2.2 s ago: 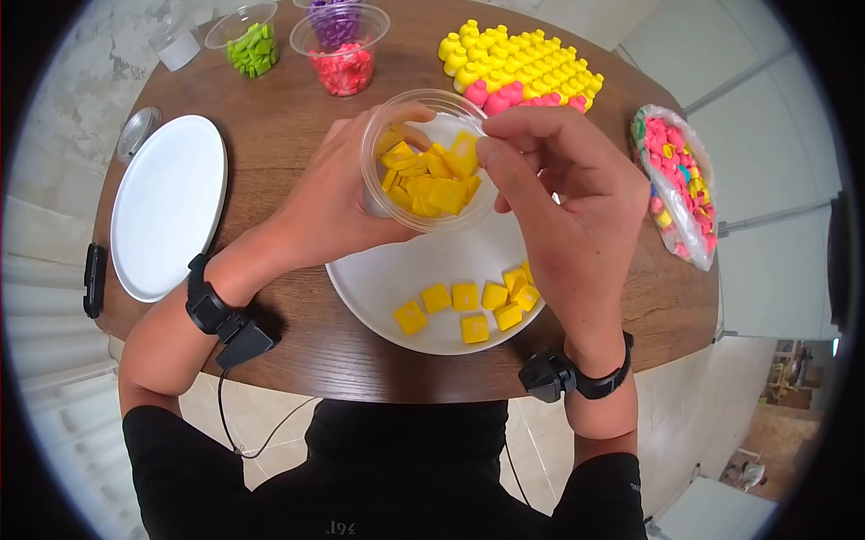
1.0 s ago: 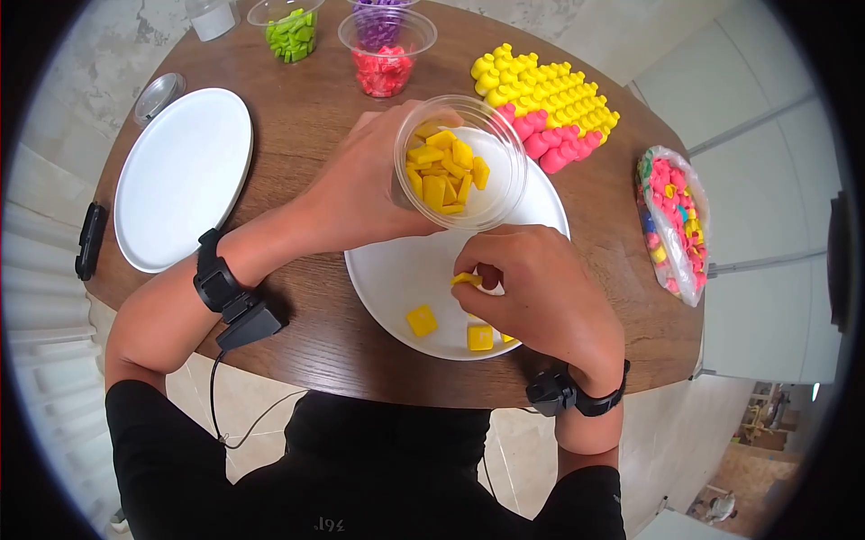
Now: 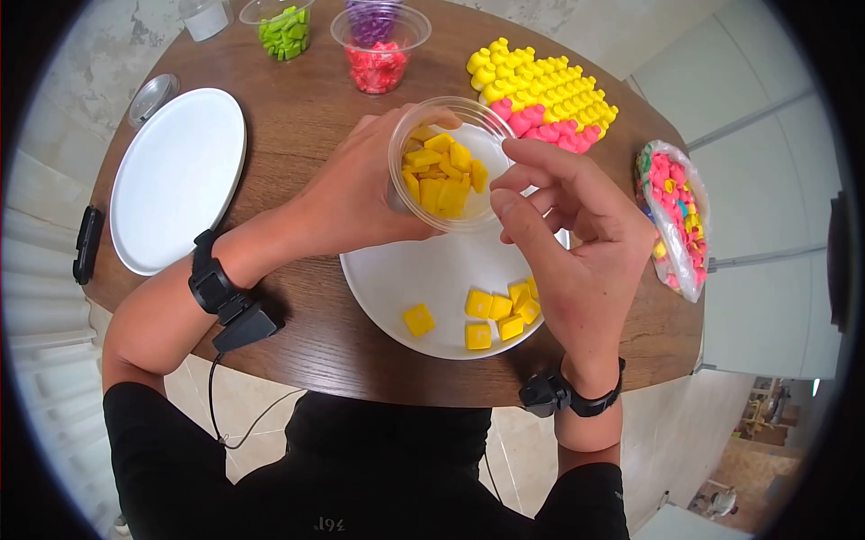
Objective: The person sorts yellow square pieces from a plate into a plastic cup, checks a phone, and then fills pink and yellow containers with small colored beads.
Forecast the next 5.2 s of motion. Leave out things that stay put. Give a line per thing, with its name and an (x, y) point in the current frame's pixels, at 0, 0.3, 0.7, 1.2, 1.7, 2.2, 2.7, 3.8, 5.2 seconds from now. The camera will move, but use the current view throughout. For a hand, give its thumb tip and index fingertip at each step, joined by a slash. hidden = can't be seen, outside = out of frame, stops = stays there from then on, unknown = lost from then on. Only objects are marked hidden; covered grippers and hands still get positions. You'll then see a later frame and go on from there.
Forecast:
yellow square piece: (419, 320) (419, 320) (422, 320) (428, 323) (461, 277) (461, 190) hidden hidden hidden
yellow square piece: (478, 304) (478, 304) (478, 304) (478, 304) (478, 304) (478, 304) (478, 304) (474, 265) hidden
right hand: (502, 197)/(507, 163) (446, 288)/(449, 267) (435, 319)/(442, 305) (444, 324)/(454, 311) (460, 292)/(500, 287) (470, 212)/(478, 223) (459, 273)/(487, 273) (477, 286)/(508, 287) (505, 298)/(515, 288)

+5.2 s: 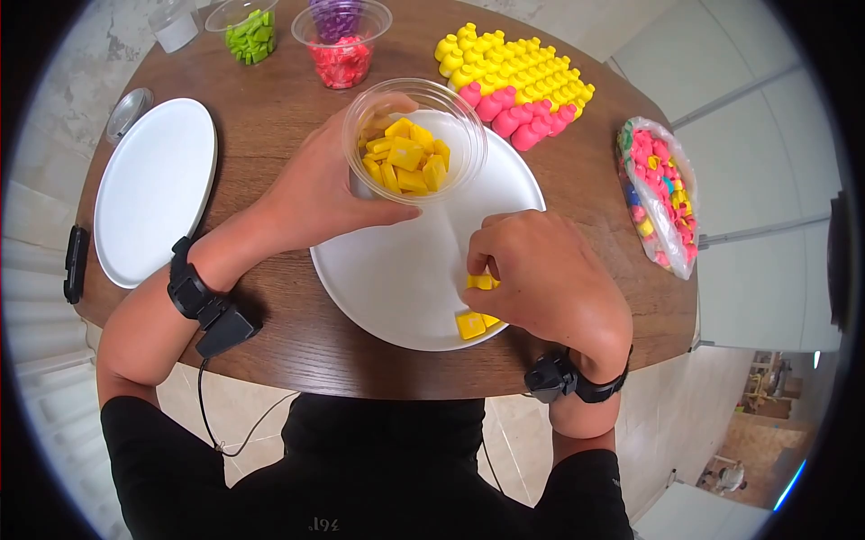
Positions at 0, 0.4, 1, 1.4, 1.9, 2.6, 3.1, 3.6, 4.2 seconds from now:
yellow square piece: (480, 282) (478, 276) (458, 262) (497, 181) hidden hidden hidden hidden hidden
yellow square piece: (470, 324) (470, 324) (470, 324) (470, 324) (470, 324) (475, 312) (470, 316) (464, 319) (447, 301)
right hand: (483, 287)/(493, 276) (484, 281)/(491, 269) (459, 268)/(472, 251) (489, 204)/(513, 219) (468, 193)/(490, 213) (463, 315)/(463, 291) (467, 318)/(459, 293) (462, 315)/(446, 299) (467, 293)/(457, 288)

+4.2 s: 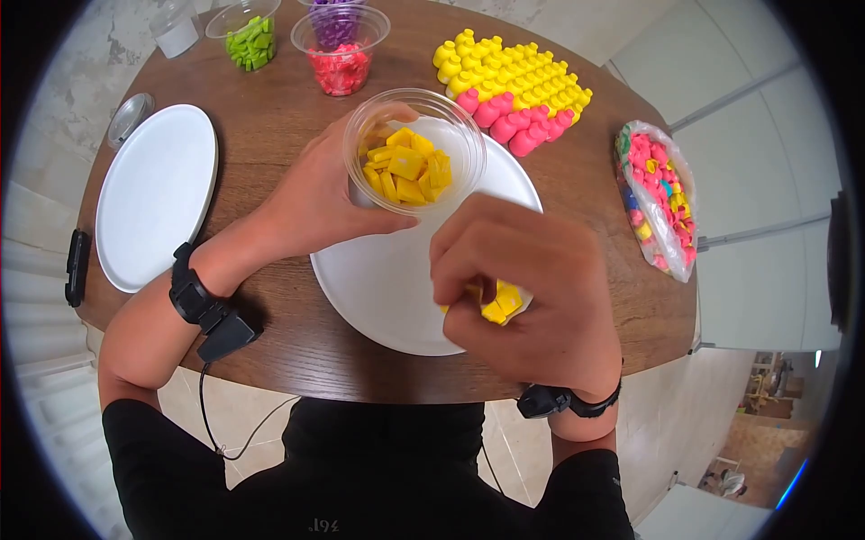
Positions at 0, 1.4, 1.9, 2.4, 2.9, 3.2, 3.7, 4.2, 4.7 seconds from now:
clear plastic cup of yellow pieces: (412, 154) (395, 151) (374, 152) (363, 149) (407, 156) (417, 156) stops
yellow square piece: (496, 280) (496, 280) (496, 280) (496, 280) (496, 280) (496, 280) (503, 273) (480, 277) (477, 242)
left hand: (404, 218)/(408, 117) (402, 216)/(410, 116) (370, 208)/(379, 109) (354, 200)/(373, 100) (403, 211)/(402, 109) (404, 222)/(407, 118) stops
right hand: (465, 298)/(454, 294) (426, 292)/(435, 268) (453, 297)/(460, 277) (428, 301)/(426, 286) (441, 307)/(445, 307) (498, 178)/(493, 139) (491, 270)/(504, 252) (478, 286)/(483, 265) (461, 247)/(469, 238)

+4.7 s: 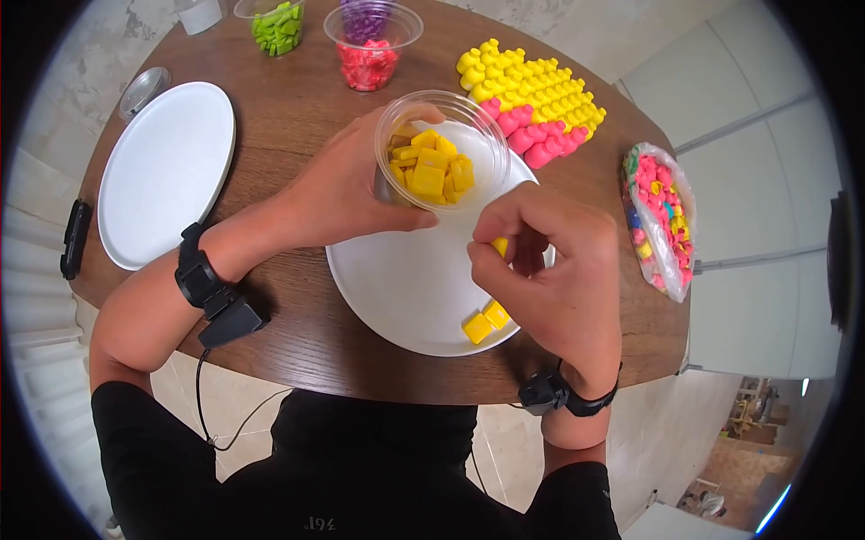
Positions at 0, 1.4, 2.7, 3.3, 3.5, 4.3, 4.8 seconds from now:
clear plastic cup of yellow pieces: (439, 154) (436, 155) (423, 151) (374, 134) (364, 125) (379, 126) (424, 151)
yellow square piece: (499, 247) (435, 239) (435, 256) (429, 231) (411, 219) hidden hidden
yellow square piece: (530, 278) (530, 278) (530, 278) (530, 278) (530, 278) (530, 278) (461, 262)
left hand: (416, 217)/(434, 119) (423, 218)/(436, 117) (427, 214)/(440, 121) (385, 177)/(390, 99) (372, 173)/(383, 92) (383, 179)/(399, 93) (427, 216)/(437, 115)
right hand: (480, 251)/(490, 243) (467, 231)/(471, 221) (443, 264)/(453, 253) (455, 255)/(471, 243) (437, 242)/(453, 231) (459, 256)/(465, 242) (464, 260)/(465, 243)

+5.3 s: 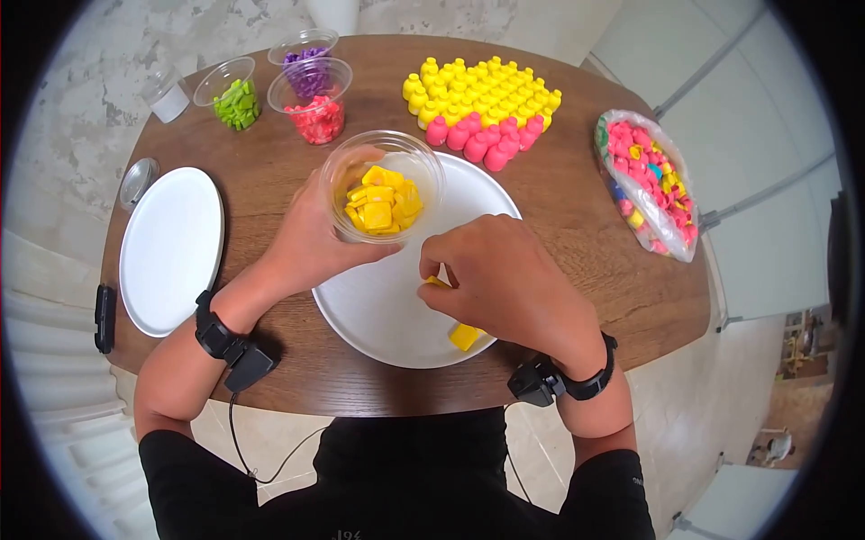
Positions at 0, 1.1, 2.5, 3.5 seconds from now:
clear plastic cup of yellow pieces: (381, 189) (352, 189) (383, 187) hidden
yellow square piece: (435, 283) hidden (415, 258) hidden
left hand: (391, 243)/(377, 154) (360, 239)/(352, 150) (390, 242)/(376, 154) unknown
right hand: (436, 285)/(446, 276) (470, 267)/(468, 251) (412, 262)/(405, 254) unknown

